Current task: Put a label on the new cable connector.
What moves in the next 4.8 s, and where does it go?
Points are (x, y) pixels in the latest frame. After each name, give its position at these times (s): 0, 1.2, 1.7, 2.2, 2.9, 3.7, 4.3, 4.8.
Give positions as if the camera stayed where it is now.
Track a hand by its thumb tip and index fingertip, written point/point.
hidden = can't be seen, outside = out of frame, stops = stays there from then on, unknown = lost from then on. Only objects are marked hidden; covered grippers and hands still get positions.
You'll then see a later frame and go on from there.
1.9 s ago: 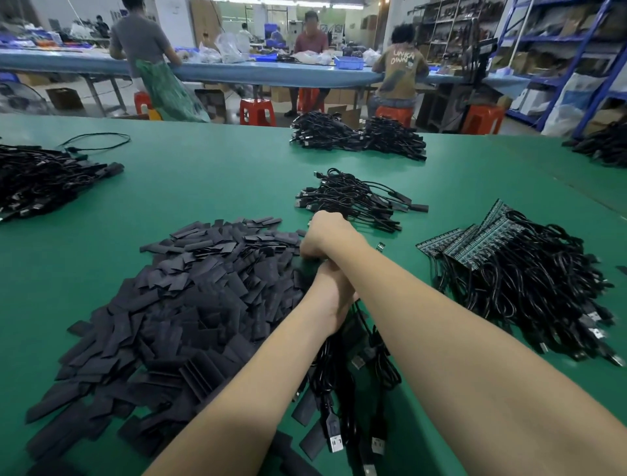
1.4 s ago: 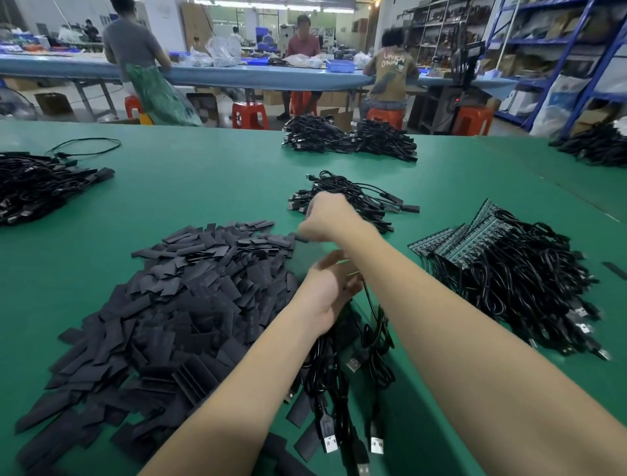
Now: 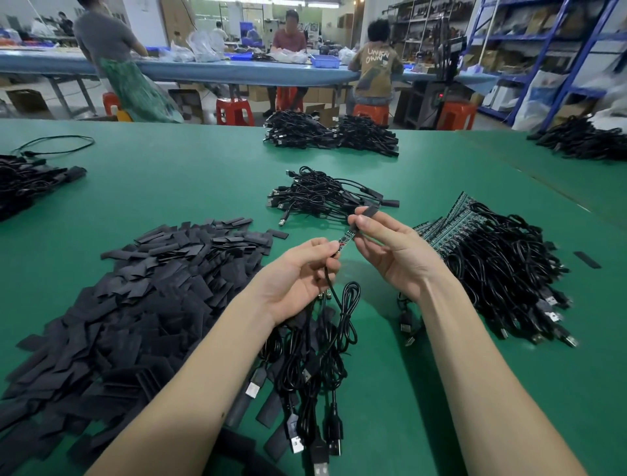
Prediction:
black USB cable with circuit board: (343, 322) (318, 306) (317, 306) (323, 305) (326, 303) (317, 298) (336, 185) (323, 187)
black label sleeve: (365, 215) (357, 221) (353, 223) (341, 226) (337, 232) (334, 210) (375, 191) (372, 194)
left hand: (338, 247)/(329, 245) (338, 244)/(337, 237) (337, 245)/(336, 240) (338, 243)/(329, 236) (332, 245)/(325, 240) (334, 242)/(328, 231) (328, 184)/(332, 179) (313, 201)/(310, 192)
right hand: (357, 222)/(355, 210) (351, 221)/(349, 218) (344, 227)/(341, 220) (340, 223)/(338, 209) (336, 221)/(340, 212) (328, 258)/(324, 251) (341, 233)/(334, 249) (332, 251)/(327, 261)

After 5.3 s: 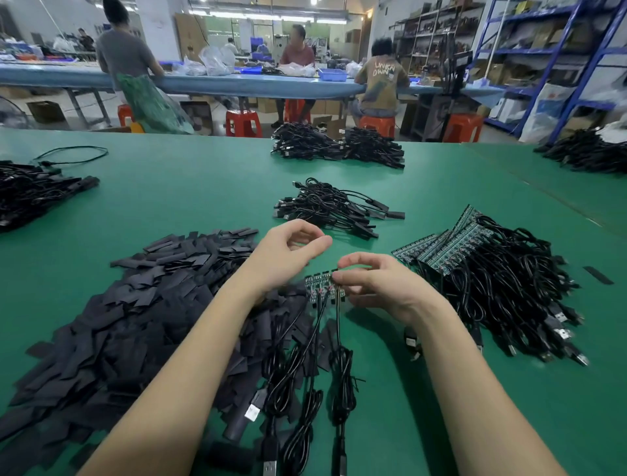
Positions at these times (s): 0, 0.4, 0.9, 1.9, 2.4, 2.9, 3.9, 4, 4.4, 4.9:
black USB cable with circuit board: (342, 380) (344, 360) (338, 356) (317, 337) (313, 333) (319, 342) (319, 346) stops
black USB cable with circuit board: (303, 427) (318, 378) (319, 379) (315, 384) stops
black USB cable with circuit board: (280, 388) (289, 365) (285, 375) (295, 374) stops
black USB cable with circuit board: (272, 358) (295, 338) (291, 344) (283, 345) stops
black label sleeve: hidden hidden hidden hidden hidden (328, 251) (353, 240) (353, 243) (352, 254) (344, 254)
left hand: (329, 241)/(325, 242) (334, 255)/(339, 253) (333, 256)/(335, 253) (312, 249)/(309, 241) (310, 250)/(306, 243) (322, 256)/(319, 250) (327, 264)/(330, 260) (327, 266)/(331, 264) (323, 275)/(329, 273) (328, 274)/(316, 261)
right hand: (330, 279)/(336, 268) (336, 254)/(332, 251) (344, 244)/(345, 244) (307, 287)/(299, 274) (305, 284)/(306, 283) (320, 269)/(332, 261) (347, 248)/(343, 234) (347, 250)/(342, 236) (345, 266)/(339, 249) (342, 266)/(337, 250)

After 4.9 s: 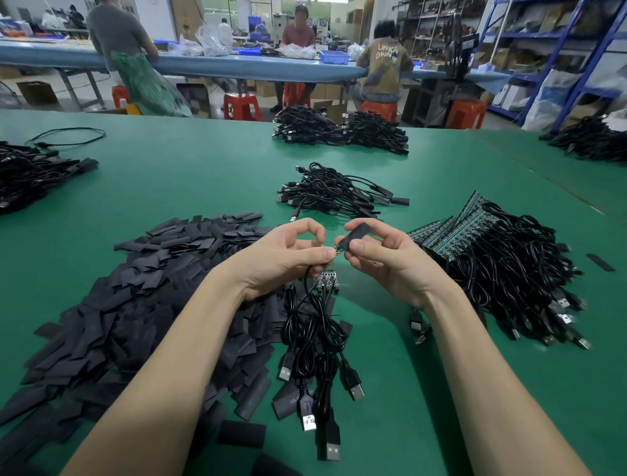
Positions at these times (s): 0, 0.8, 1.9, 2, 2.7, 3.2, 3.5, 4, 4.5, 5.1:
black USB cable with circuit board: (328, 330) (331, 323) (332, 320) (332, 317) (334, 315) (334, 313) (335, 313) (350, 290) (348, 171) (337, 182)
black label sleeve: (354, 237) (365, 229) (356, 228) (347, 230) (351, 228) (351, 227) (352, 227) (383, 214) (411, 165) (385, 191)
left hand: (337, 257)/(324, 244) (341, 250)/(343, 242) (342, 246)/(340, 237) (339, 243)/(337, 234) (344, 240)/(338, 234) (346, 238)/(340, 233) (345, 239)/(341, 233) (367, 276)/(359, 256) (355, 177)/(359, 166) (337, 201)/(332, 182)
right hand: (351, 249)/(346, 232) (360, 230)/(353, 229) (349, 229)/(343, 226) (350, 225)/(348, 211) (358, 218)/(357, 208) (359, 216)/(358, 204) (358, 216)/(357, 206) (395, 201)/(399, 189) (373, 229)/(364, 231) (350, 240)/(343, 249)

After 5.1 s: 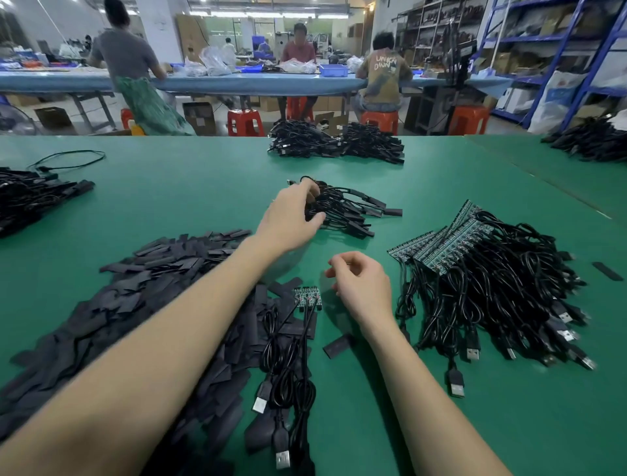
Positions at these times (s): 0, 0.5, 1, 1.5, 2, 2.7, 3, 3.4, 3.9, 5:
black USB cable with circuit board: (304, 395) (303, 405) (296, 393) (292, 403) (289, 406) (279, 395) (276, 370) (267, 359) (264, 350) (260, 347)
black USB cable with circuit board: (283, 383) (281, 391) (276, 380) (269, 393) (264, 400) (277, 393) (301, 394) stops
black USB cable with circuit board: (270, 351) (267, 357) (273, 345) (264, 346) (253, 353) (253, 353) (224, 374) stops
black label sleeve: (338, 345) (338, 345) (338, 345) (338, 345) (338, 345) (338, 345) (338, 345) (336, 348) (332, 279) (352, 230)
left hand: (323, 216)/(317, 197) (312, 254)/(314, 254) (317, 249)/(323, 251) (312, 256)/(321, 255) (310, 259)/(321, 259) (305, 264)/(298, 261) (319, 251)/(321, 249) (300, 248)/(299, 244) (310, 256)/(308, 252) (316, 264)/(322, 260)
right hand: (334, 256)/(327, 266) (305, 303)/(315, 284) (314, 260)/(315, 251) (311, 266)/(308, 258) (312, 268)/(306, 262) (309, 268)/(314, 252) (317, 242)/(325, 234) (340, 344)/(327, 324) (332, 296)/(339, 291) (348, 238)/(345, 223)

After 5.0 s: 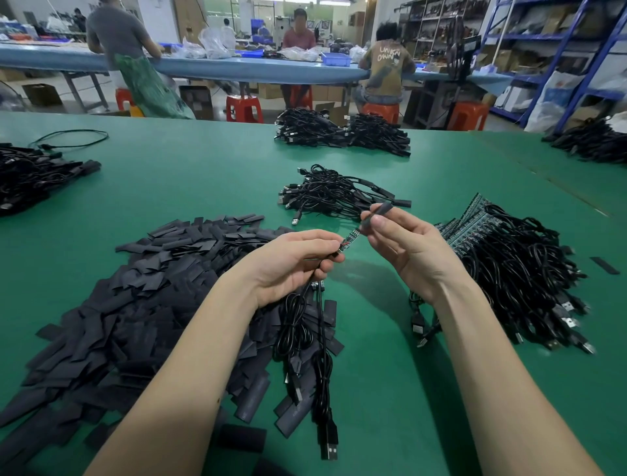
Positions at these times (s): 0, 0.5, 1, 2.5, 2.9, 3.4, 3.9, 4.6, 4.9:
black USB cable with circuit board: (294, 322) (294, 319) (290, 321) (300, 312) (300, 312) (300, 313) (300, 312) (319, 214) (345, 156)
black label sleeve: (376, 216) (371, 219) (368, 241) (362, 230) (353, 225) (350, 227) (348, 228) (401, 232) (390, 196)
left hand: (338, 248)/(344, 244) (339, 248)/(342, 244) (331, 255)/(338, 254) (345, 243)/(342, 238) (344, 242)/(340, 234) (344, 243)/(340, 235) (342, 242)/(338, 235) (338, 222)/(332, 215) (350, 156)/(347, 154)
right hand: (373, 223)/(370, 208) (366, 227)/(364, 214) (367, 253)/(362, 234) (356, 235)/(349, 228) (353, 221)/(356, 203) (351, 221)/(352, 208) (351, 220)/(354, 210) (408, 225)/(402, 226) (364, 228)/(378, 228)

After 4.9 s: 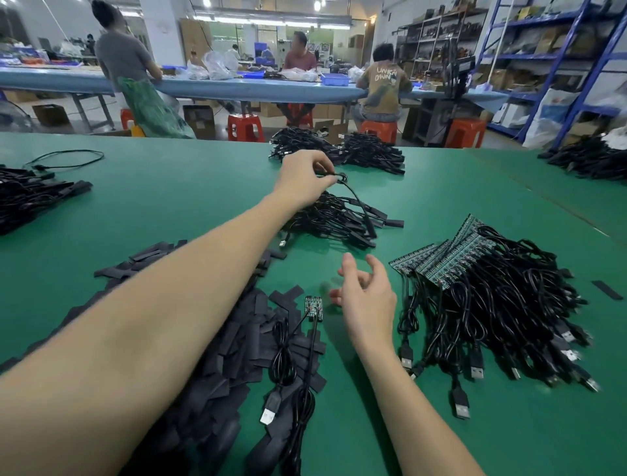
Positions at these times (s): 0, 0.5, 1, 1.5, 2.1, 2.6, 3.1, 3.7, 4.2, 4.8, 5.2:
black USB cable with circuit board: (331, 178) (308, 199) hidden hidden hidden hidden hidden hidden hidden hidden hidden
black USB cable with circuit board: (304, 405) (304, 405) (303, 419) (300, 422) (294, 409) (299, 383) (298, 370) (288, 396) (288, 397) (283, 409) (293, 395)
black label sleeve: hidden hidden hidden hidden (315, 344) (315, 344) (315, 338) (351, 252) (351, 253) (338, 271) (340, 266)
left hand: (337, 178)/(334, 175) (309, 198)/(308, 192) (311, 266)/(311, 266) (321, 270)/(327, 266) (310, 263)/(308, 259) (310, 269)/(306, 263) (302, 260)/(301, 253) (320, 279)/(319, 273) (323, 283)/(321, 277) (319, 297)/(318, 288) (331, 291)/(319, 275)
right hand: (349, 253)/(366, 252) (340, 266)/(339, 266) (308, 311)/(321, 296) (321, 280)/(315, 266) (315, 270)/(316, 256) (320, 257)/(320, 254) (312, 341)/(321, 330) (348, 253)/(343, 242) (346, 257)/(343, 245) (338, 277)/(331, 264) (338, 268)/(334, 255)

